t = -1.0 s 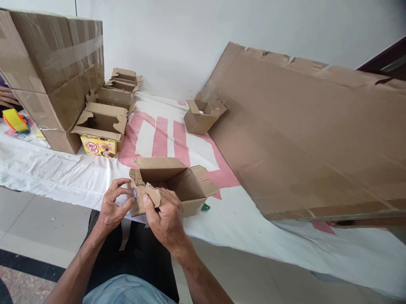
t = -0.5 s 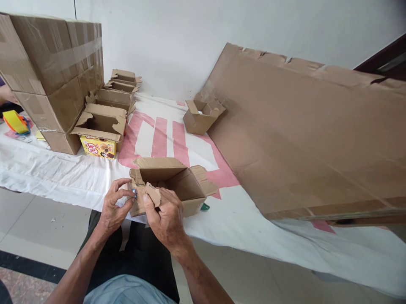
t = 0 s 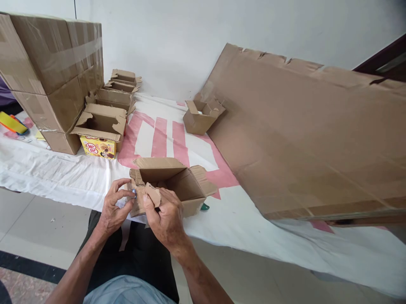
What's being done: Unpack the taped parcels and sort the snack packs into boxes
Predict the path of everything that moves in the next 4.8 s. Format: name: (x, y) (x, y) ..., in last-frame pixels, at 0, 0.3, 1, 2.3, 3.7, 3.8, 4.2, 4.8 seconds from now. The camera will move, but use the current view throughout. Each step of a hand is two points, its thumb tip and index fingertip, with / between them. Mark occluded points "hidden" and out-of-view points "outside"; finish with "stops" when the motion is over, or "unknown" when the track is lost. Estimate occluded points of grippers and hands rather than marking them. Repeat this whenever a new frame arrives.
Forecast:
piece of clear tape: (134, 193) (134, 194) (134, 194) (134, 194) (127, 196) stops
left hand: (131, 198)/(135, 198) (132, 198)/(132, 196) (131, 198)/(134, 201) (135, 201)/(131, 201) (124, 199)/(126, 201) stops
right hand: (147, 193)/(142, 200) (147, 193)/(141, 199) (147, 194)/(144, 204) (146, 193)/(143, 202) (135, 193)/(136, 206) (135, 194)/(135, 206) stops

